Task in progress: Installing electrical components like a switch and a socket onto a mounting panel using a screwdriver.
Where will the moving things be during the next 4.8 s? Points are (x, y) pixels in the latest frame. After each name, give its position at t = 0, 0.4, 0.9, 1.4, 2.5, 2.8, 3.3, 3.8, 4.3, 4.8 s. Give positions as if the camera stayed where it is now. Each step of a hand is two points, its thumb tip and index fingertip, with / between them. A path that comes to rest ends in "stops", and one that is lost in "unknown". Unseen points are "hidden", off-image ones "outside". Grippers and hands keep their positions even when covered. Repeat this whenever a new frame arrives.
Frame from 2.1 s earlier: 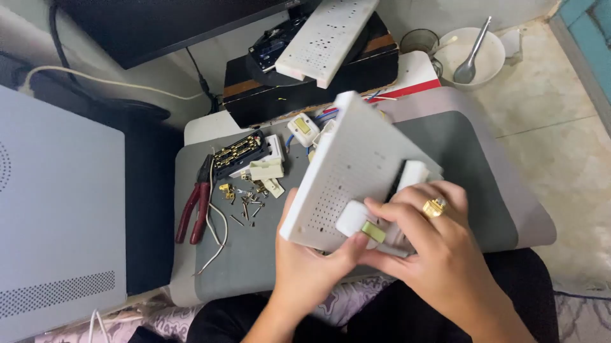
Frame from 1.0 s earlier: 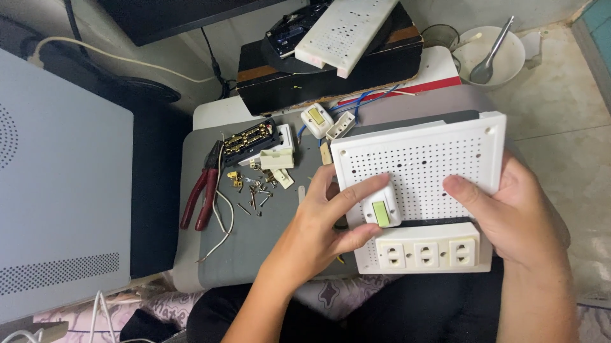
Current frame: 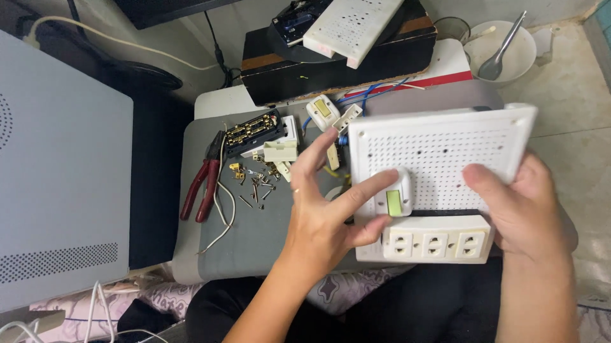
white perforated mounting panel with socket strip: (435, 183) (465, 203) (465, 215) (466, 216) (451, 199) (450, 200) (447, 200) (445, 199) (436, 191) (438, 192)
white switch with green rocker: (393, 195) (413, 222) (415, 238) (415, 238) (398, 213) (399, 215) (395, 214) (394, 215) (391, 209) (393, 207)
left hand: (392, 211)/(390, 177) (400, 245)/(390, 195) (396, 262)/(393, 213) (397, 260)/(392, 214) (389, 232)/(378, 188) (388, 234)/(378, 190) (386, 233)/(374, 188) (386, 236)/(374, 191) (381, 228)/(372, 187) (384, 230)/(373, 185)
right hand: (468, 168)/(472, 137) (510, 192)/(510, 142) (517, 201)/(530, 138) (516, 203)/(532, 138) (485, 183)/(498, 139) (484, 184)/(492, 143) (484, 186)/(493, 141) (482, 184)/(489, 142) (471, 177)/(476, 137) (473, 176)/(482, 133)

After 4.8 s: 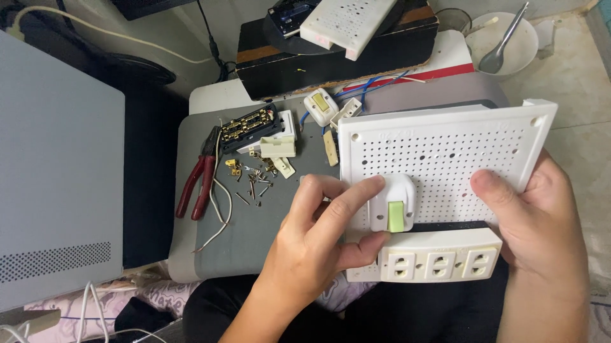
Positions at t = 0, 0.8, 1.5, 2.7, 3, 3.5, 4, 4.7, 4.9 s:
white perforated mounting panel with socket strip: (439, 189) (439, 189) (440, 188) (450, 194) (446, 194) stops
left hand: (384, 228)/(373, 182) (386, 231)/(376, 185) (383, 229)/(377, 182) (390, 236)/(381, 188) stops
right hand: (476, 172)/(485, 127) (476, 172)/(484, 129) (476, 170)/(483, 129) (484, 173)/(496, 133) (483, 174)/(493, 133) (480, 174)/(490, 132) (480, 175)/(488, 134) stops

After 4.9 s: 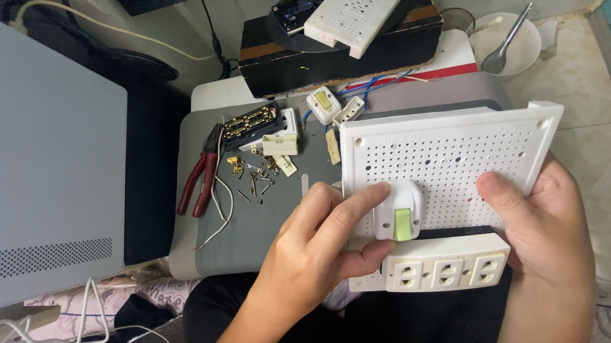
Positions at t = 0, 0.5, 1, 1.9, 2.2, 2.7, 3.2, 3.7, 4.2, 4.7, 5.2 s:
white perforated mounting panel with socket strip: (446, 195) (445, 194) (446, 194) (440, 186) (431, 177) (427, 176) (436, 196) (433, 197) (429, 204) (436, 210) (436, 210)
white switch with green rocker: (399, 212) (401, 209) (401, 205) (400, 196) (394, 183) (392, 181) (411, 193) (408, 197) (402, 192) (413, 206) (411, 207)
left hand: (391, 237)/(378, 188) (389, 232)/(378, 185) (389, 228)/(378, 182) (388, 215)/(379, 174) (383, 203)/(376, 165) (385, 201)/(375, 162) (400, 210)/(396, 176) (399, 215)/(396, 175) (394, 210)/(390, 172) (400, 222)/(406, 183) (403, 222)/(405, 184)
right hand: (482, 175)/(488, 134) (480, 176)/(488, 133) (482, 176)/(490, 130) (475, 167)/(486, 121) (460, 159)/(477, 126) (412, 196)/(462, 121) (413, 220)/(430, 146) (402, 213)/(410, 171) (394, 207)/(400, 176) (398, 230)/(418, 187) (403, 229)/(418, 187)

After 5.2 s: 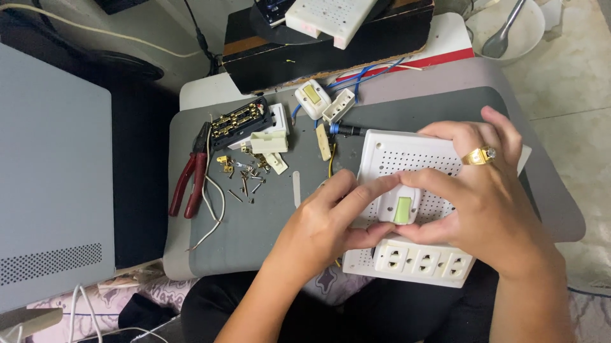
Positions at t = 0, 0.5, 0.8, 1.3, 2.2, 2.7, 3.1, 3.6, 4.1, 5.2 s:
white perforated mounting panel with socket strip: (427, 208) (428, 207) (440, 209) (505, 243) (424, 212) stops
white switch with green rocker: (401, 205) (401, 205) (416, 204) (488, 228) (397, 204) (400, 204) (400, 206) (401, 207) (400, 206) (398, 202)
left hand: (392, 221)/(393, 181) (392, 223)/(394, 179) (301, 171)/(305, 151) (292, 179)/(300, 178) (235, 190)/(232, 197) (276, 183)/(298, 174) (375, 230)/(377, 225) (378, 227)/(387, 218) (380, 222)/(392, 209) (297, 153)/(305, 150)
right hand: (394, 227)/(408, 184) (391, 228)/(410, 186) (406, 229)/(423, 182) (514, 241)/(494, 210) (386, 231)/(403, 183) (390, 233)/(408, 185) (390, 229)/(408, 187) (385, 230)/(407, 188) (385, 229)/(409, 185) (394, 233)/(407, 186)

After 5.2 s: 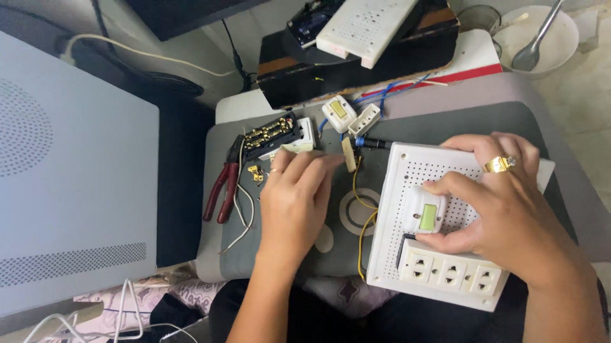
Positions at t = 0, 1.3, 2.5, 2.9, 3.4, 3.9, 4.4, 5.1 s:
black screwdriver with blue cap: (376, 143) (411, 243) (458, 268) (448, 260) (441, 250) (456, 252) (438, 250) (451, 253)
left hand: (329, 161)/(337, 159) (410, 257)/(398, 254) (458, 272)/(483, 298) (454, 273)/(458, 257) (455, 280)/(445, 232) (450, 251)/(475, 263) (448, 267)/(446, 228) (434, 245)/(471, 278)
right hand: (421, 243)/(436, 196) (418, 237)/(438, 195) (419, 230)/(436, 194) (428, 244)/(437, 194) (424, 236)/(436, 193) (430, 241)/(436, 194) (421, 236)/(436, 192) (424, 240)/(435, 195)

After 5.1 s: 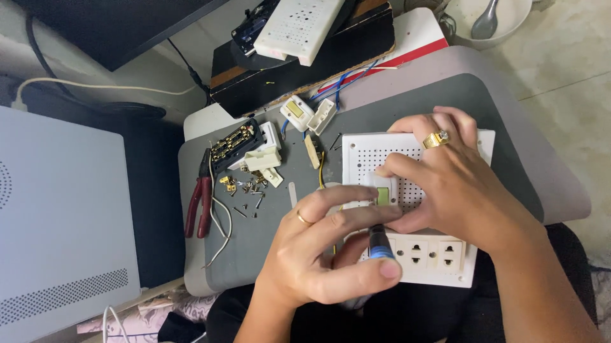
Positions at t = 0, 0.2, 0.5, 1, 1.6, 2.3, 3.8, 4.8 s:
black screwdriver with blue cap: (378, 241) (376, 240) (383, 242) (380, 244) (375, 240) (378, 246) (374, 234) (369, 228)
left hand: (371, 234)/(397, 263) (358, 229)/(397, 264) (370, 224)/(407, 264) (402, 264)/(397, 235) (389, 267)/(377, 211) (397, 269)/(385, 216) (359, 232)/(392, 254) (353, 231)/(381, 245)

